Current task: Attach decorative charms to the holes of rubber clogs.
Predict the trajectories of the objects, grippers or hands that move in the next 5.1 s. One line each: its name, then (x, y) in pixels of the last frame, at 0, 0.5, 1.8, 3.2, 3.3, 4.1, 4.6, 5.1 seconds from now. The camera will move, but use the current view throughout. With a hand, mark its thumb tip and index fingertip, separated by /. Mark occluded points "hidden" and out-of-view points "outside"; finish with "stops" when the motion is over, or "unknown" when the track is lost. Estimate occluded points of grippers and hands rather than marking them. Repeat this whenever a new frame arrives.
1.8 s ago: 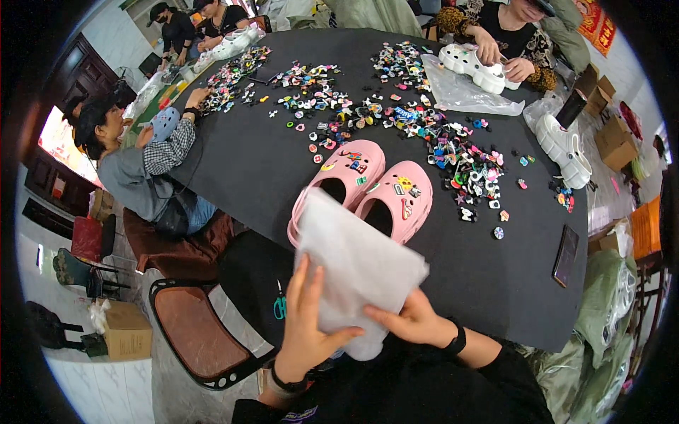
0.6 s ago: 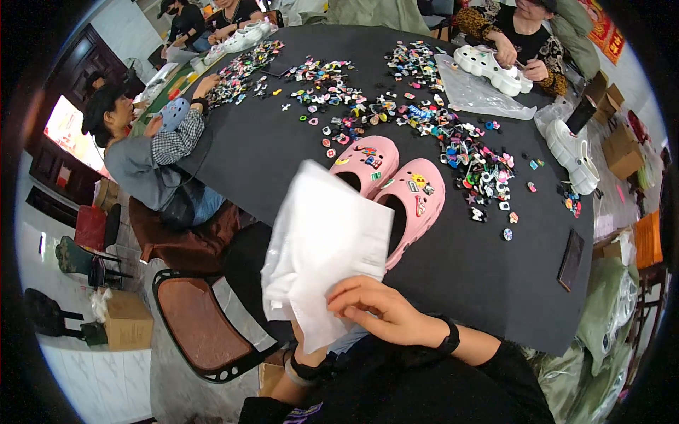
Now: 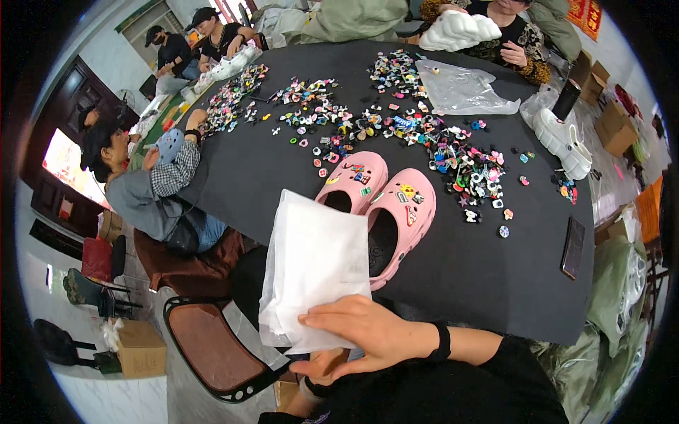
white folded fabric bag: (316, 265) (321, 287) (305, 302) hidden hidden (362, 247) (321, 247) (324, 207)
pink clog with sun charm: (398, 225) (398, 225) (398, 225) (403, 220) (404, 220) (388, 225) (362, 267) (354, 263)
pink clog with multicolored charm: (351, 185) (351, 185) (351, 185) (351, 185) (351, 185) (347, 189) (391, 214) (387, 212)
left hand: (298, 352)/(309, 310) (347, 327)/(334, 311) (302, 310)/(315, 285) (392, 241)/(395, 223) (389, 246)/(391, 225) (367, 214)/(352, 211) (348, 230)/(351, 222) (268, 194)/(273, 181)
right hand: (336, 357)/(312, 320) (356, 339)/(322, 324) (349, 326)/(340, 301) (434, 296)/(427, 282) (435, 294)/(428, 281) (428, 249)/(434, 218) (435, 272)/(449, 233) (425, 268)/(443, 223)

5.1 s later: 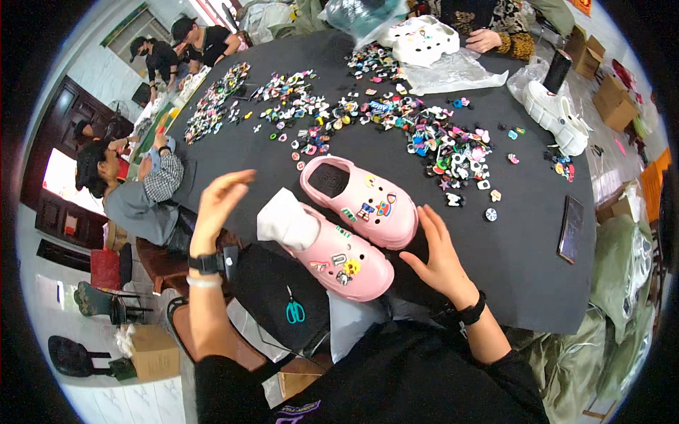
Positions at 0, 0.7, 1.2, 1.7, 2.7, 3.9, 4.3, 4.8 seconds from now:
pink clog with sun charm: (331, 254) (327, 242) (325, 244) (324, 243) (324, 237) stops
pink clog with multicolored charm: (362, 201) (367, 206) (376, 207) stops
black and white letter charm: (338, 260) (338, 260) (338, 260) (338, 260) (329, 249) (324, 252) (316, 252) (307, 253)
left hand: (244, 193)/(249, 180) (348, 275)/(297, 241) (354, 274)/(297, 245) (340, 276)/(299, 247) (337, 246)/(319, 253) (338, 249)/(316, 258) (325, 249)/(314, 256) (301, 248)/(303, 255)
right hand: (405, 256)/(421, 209) (391, 250)/(416, 204) (398, 267)/(424, 219) (401, 268)/(426, 218) (400, 270)/(423, 219) (347, 285)/(350, 246) stops

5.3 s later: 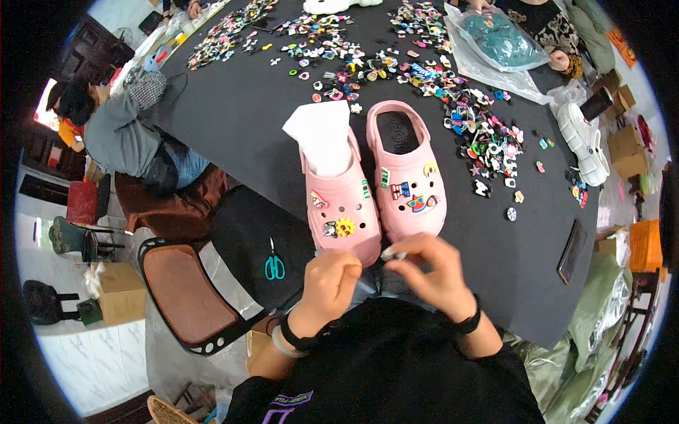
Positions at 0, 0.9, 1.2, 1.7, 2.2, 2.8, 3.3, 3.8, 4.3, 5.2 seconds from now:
yellow crescent charm: (430, 170) (430, 170) (430, 170) (430, 170) (430, 170) (429, 165) (450, 155) (470, 146) (488, 138) hidden
left hand: (360, 264)/(355, 266) (336, 235)/(327, 223) (336, 231)/(326, 217) (339, 236)/(334, 216) (334, 245)/(324, 221) (331, 238)/(324, 221) stops
right hand: (395, 262)/(399, 247) (378, 253)/(372, 232) (366, 253)/(358, 219) (358, 252)/(363, 232) (407, 235)/(407, 221) (419, 170)/(437, 170) (444, 155)/(445, 159) (445, 152)/(441, 160) (494, 131)/(482, 130) (406, 205)/(428, 189)

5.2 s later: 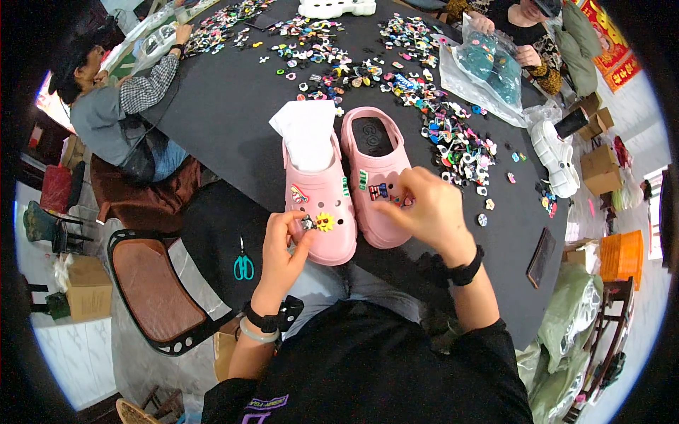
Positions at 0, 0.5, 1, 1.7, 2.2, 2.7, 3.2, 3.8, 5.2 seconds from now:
pink clog with multicolored charm: (377, 176) (377, 176) (377, 176) (380, 179) (419, 230) (425, 248) (422, 265) stops
dark blue and red charm: (379, 191) (380, 189) (385, 192) (392, 196) (435, 270) (436, 286) (444, 299) (443, 293) (489, 229)
left hand: (310, 234)/(304, 215) (314, 236)/(297, 212) (312, 234)/(295, 211) (378, 197)/(384, 168) (417, 271)/(414, 251) (433, 284)/(438, 276) (440, 297)/(455, 267) (435, 301)/(455, 273) (442, 294)/(464, 264)
right hand: (383, 205)/(404, 190) (370, 194)/(390, 192) (374, 188)/(389, 189) (391, 201)/(407, 198) (430, 277)/(447, 268) (423, 296)/(445, 294) (429, 311)/(456, 297) (437, 301)/(454, 298) (464, 307)/(476, 287)

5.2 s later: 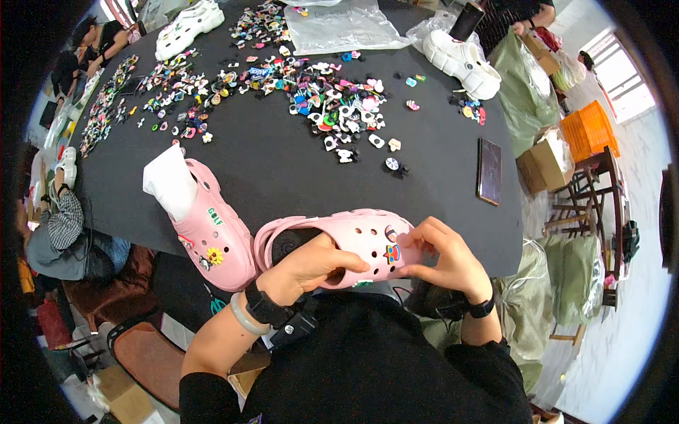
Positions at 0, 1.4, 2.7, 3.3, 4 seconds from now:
pink clog with multicolored charm: (342, 247) (337, 254) (344, 254) (330, 230) (324, 232)
small dark oval charm: (392, 234) (395, 244) (356, 154) stops
white cartoon charm: hidden hidden (411, 169) (377, 254) (353, 241)
left hand: (365, 268)/(383, 225) (364, 284)/(385, 244) (370, 278)/(383, 236) (350, 261)/(372, 232) (336, 240)/(356, 227)
right hand: (404, 269)/(408, 242) (389, 254)/(405, 244) (411, 180)/(402, 167) (381, 260)/(380, 250) (360, 242)/(369, 238)

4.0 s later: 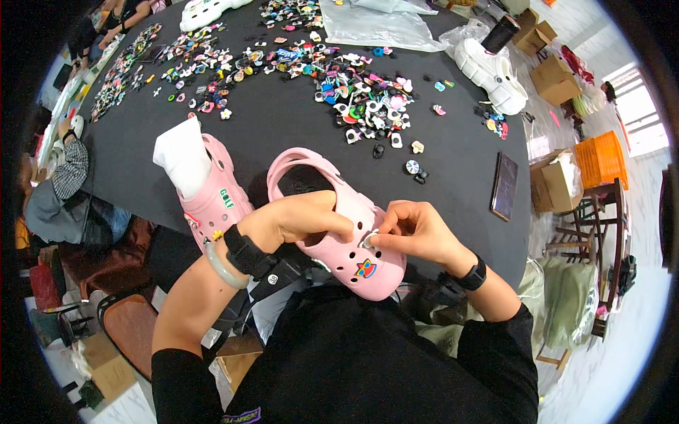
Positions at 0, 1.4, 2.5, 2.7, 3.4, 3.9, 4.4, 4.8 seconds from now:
pink clog with multicolored charm: (338, 227) (345, 223) (339, 227) (343, 224) (312, 201) stops
white cartoon charm: (369, 240) (364, 243) (364, 254) (368, 241) (329, 213) stops
left hand: (351, 237)/(372, 226) (365, 259)/(368, 238) (362, 265)/(372, 238) (366, 255)/(378, 233) (322, 183)/(305, 196) (178, 204)/(191, 185) (187, 225)/(186, 208) (192, 213)/(189, 192)
right hand: (374, 241)/(384, 239) (362, 246)/(372, 210) (369, 245)/(377, 214) (374, 238)/(378, 209) (337, 252)/(352, 219) (347, 240)/(356, 221) (358, 234)/(361, 219) (358, 234)/(360, 218)

